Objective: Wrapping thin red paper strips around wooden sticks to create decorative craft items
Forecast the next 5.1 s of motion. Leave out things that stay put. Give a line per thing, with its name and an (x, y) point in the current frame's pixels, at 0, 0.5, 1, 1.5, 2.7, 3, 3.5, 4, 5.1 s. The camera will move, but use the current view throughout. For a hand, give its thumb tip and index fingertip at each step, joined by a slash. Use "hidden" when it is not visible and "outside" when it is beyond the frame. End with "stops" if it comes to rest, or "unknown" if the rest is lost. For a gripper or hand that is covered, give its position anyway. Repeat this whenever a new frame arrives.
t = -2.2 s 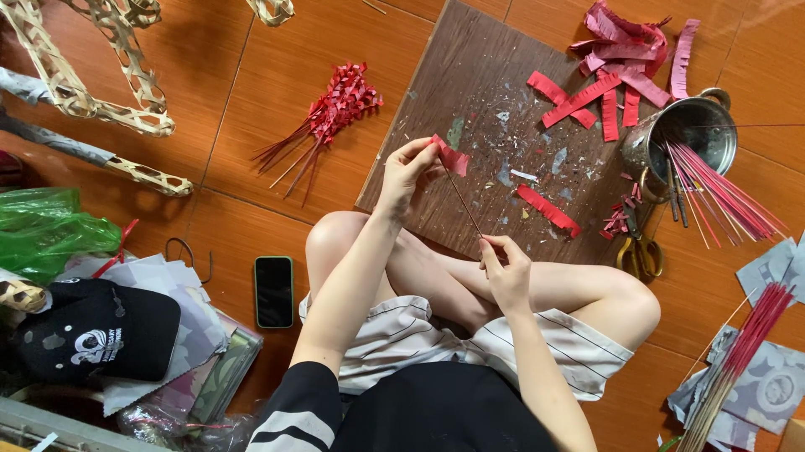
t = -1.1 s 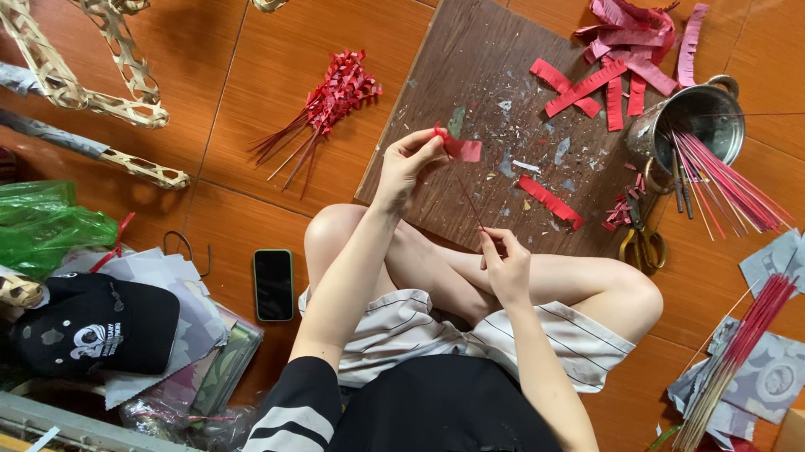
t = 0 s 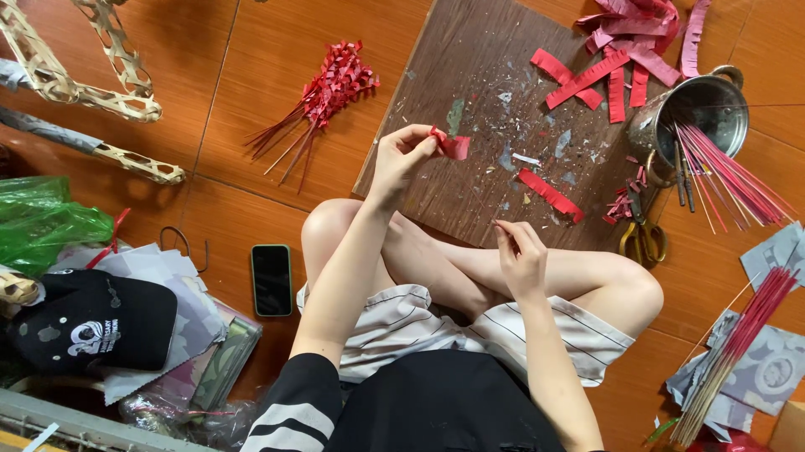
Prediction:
thin red wooden stick: (469, 183) (470, 185) (472, 186) (470, 185) (456, 188) (457, 185) (457, 183) (450, 175) (446, 154)
right hand: (498, 226)/(495, 223) (498, 232)/(491, 224) (495, 228)/(495, 221) (493, 229)/(493, 223) (473, 241)/(476, 232) (473, 236)/(473, 233) (475, 235)/(462, 237) (467, 231)/(450, 233) (456, 219)/(451, 212)

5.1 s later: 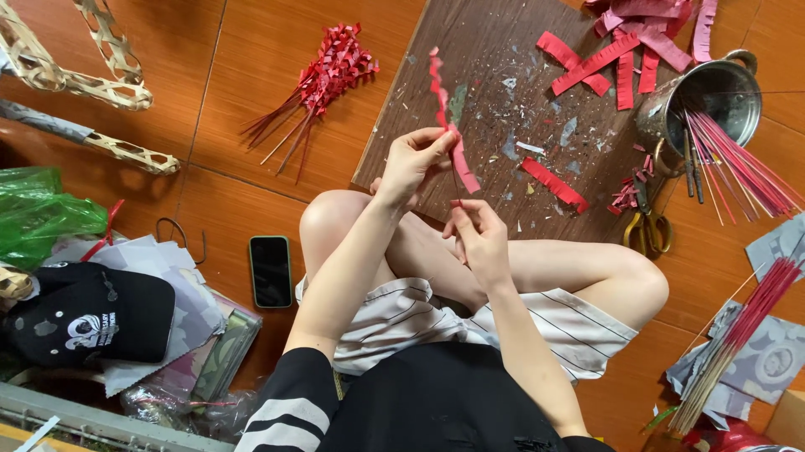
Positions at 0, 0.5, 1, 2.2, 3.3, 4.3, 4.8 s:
thin red wooden stick: (449, 143) (458, 135) (460, 149) (462, 137) (468, 147) (472, 145) (446, 135)
fringed red paper strip: (448, 128) (455, 116) (457, 118) (458, 103) (461, 113) (463, 113) (424, 95)
red glue applicator stick: hidden hidden hidden hidden hidden (759, 170) (555, 209)
left hand: (452, 134)/(452, 134) (463, 143)/(465, 133) (464, 144)/(466, 141) (465, 146)/(466, 142) (478, 149)/(469, 146) (477, 148)/(478, 148) (446, 130)/(447, 128)
right hand: (460, 210)/(454, 203) (469, 202)/(451, 204) (470, 200)/(458, 200) (475, 200)/(456, 200) (698, 180)/(701, 182) (785, 245)/(766, 235) (609, 261)/(594, 253)

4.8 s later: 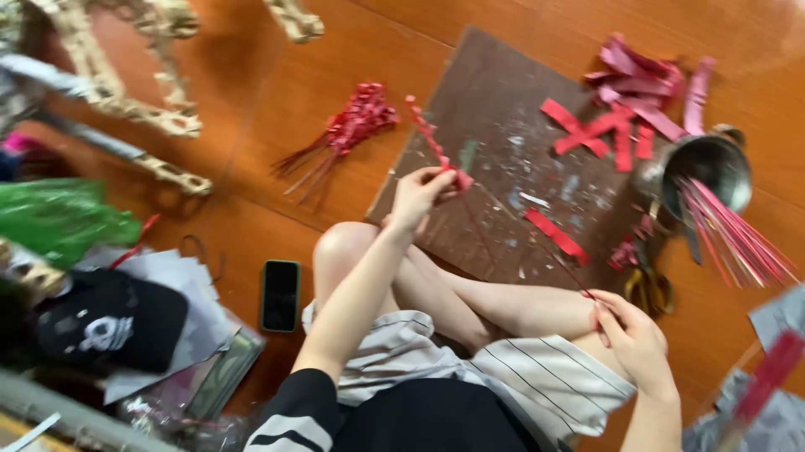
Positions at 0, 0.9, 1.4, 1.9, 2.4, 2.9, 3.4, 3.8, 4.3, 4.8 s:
red glue applicator stick: (551, 255) (531, 241) (529, 241) (531, 241) (535, 250) (717, 245) (724, 209) hidden hidden hidden
left hand: (453, 175)/(454, 174) (457, 179)/(458, 177) (455, 178)/(458, 178) (454, 177)/(457, 177) (450, 174)/(452, 173) (451, 176)/(452, 178) (457, 182)/(454, 184) (453, 177)/(449, 179) (449, 179)/(450, 182) (462, 194)/(466, 195)
right hand: (601, 308)/(587, 299) (590, 297)/(580, 285) (591, 297)/(580, 286) (593, 295)/(583, 287) (596, 300)/(583, 289) (747, 298)/(744, 284) (769, 242)/(762, 232) (488, 251)/(501, 230) (474, 248)/(467, 243) (475, 247)/(462, 244)

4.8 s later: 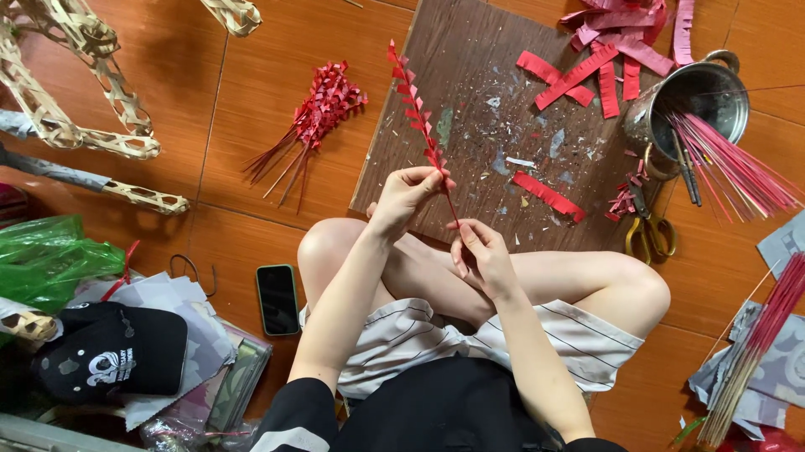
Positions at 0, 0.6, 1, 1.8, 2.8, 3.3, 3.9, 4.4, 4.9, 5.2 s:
fringed red paper strip: (418, 113) (407, 107) (403, 100) (435, 93) hidden hidden hidden hidden hidden hidden
fringed red paper strip: (547, 196) (547, 196) (547, 196) (547, 196) (547, 196) (545, 193) (495, 169) (468, 160) (471, 155) (472, 149)
thin red wooden stick: (758, 89) (758, 89) (758, 89) (758, 89) (758, 89) (758, 89) (758, 89) (758, 89) (766, 97) (771, 102)
left hand: (441, 172)/(445, 172) (439, 167)/(443, 168) (435, 165)/(438, 164) (446, 184)/(452, 184) (440, 238)/(432, 227) (440, 212)/(436, 196) (485, 181)/(483, 177) (483, 155)/(481, 178) (478, 151)/(481, 151) (480, 141)/(488, 147)
right hand: (463, 225)/(449, 223) (463, 228)/(457, 226) (462, 231)/(460, 224) (456, 246)/(441, 250) (612, 214)/(612, 201) (549, 206)/(559, 201) (476, 204)/(477, 199) (744, 112)/(742, 105) (758, 121)/(777, 105) (756, 130)/(756, 120)

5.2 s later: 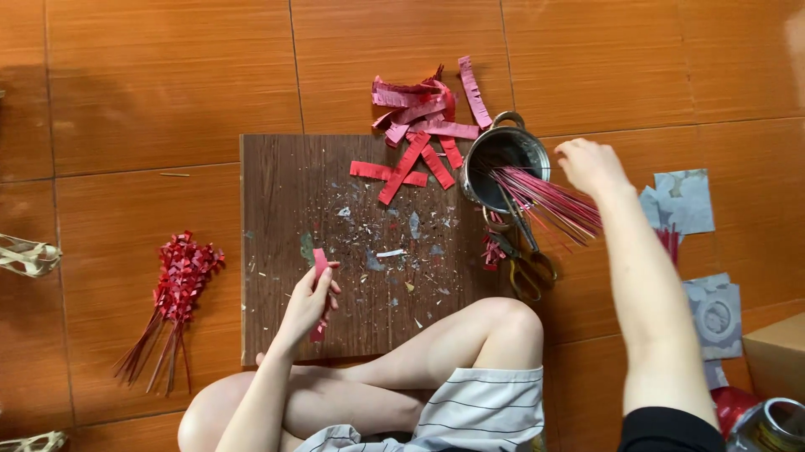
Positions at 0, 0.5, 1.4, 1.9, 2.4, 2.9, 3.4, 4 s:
fringed red paper strip: (321, 282) (329, 271) (325, 294) (297, 303) (283, 307) stops
thin red wooden stick: (564, 138) (565, 145) (505, 212) (353, 300) (343, 326) (343, 324) stops
left hand: (328, 270)/(341, 267) (332, 282)/(333, 268) (324, 299)/(329, 287) (303, 287)/(298, 278) (291, 291)/(289, 280) stops
right hand: (560, 161)/(558, 152) (601, 154)/(599, 155) (528, 253)/(525, 247) (384, 359)/(372, 350) (372, 376)/(359, 367) (372, 376)/(359, 367) (374, 375)/(360, 364) (379, 376)/(367, 363)

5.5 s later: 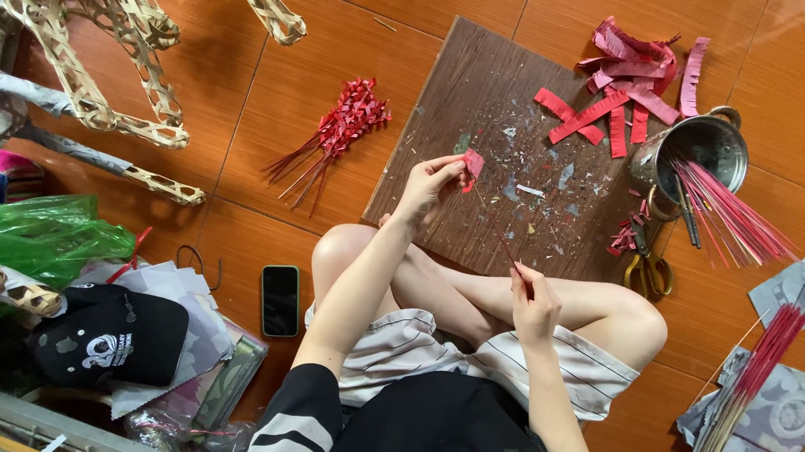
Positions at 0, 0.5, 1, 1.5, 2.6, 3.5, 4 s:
thin red wooden stick: (496, 227) (494, 224) (485, 228) (478, 224) (491, 223) stops
right hand: (515, 269)/(515, 266) (515, 269)/(515, 263) (502, 273)/(495, 265) (489, 276)/(481, 268) (511, 266)/(510, 257) (517, 267)/(512, 259) (505, 270)/(507, 258)

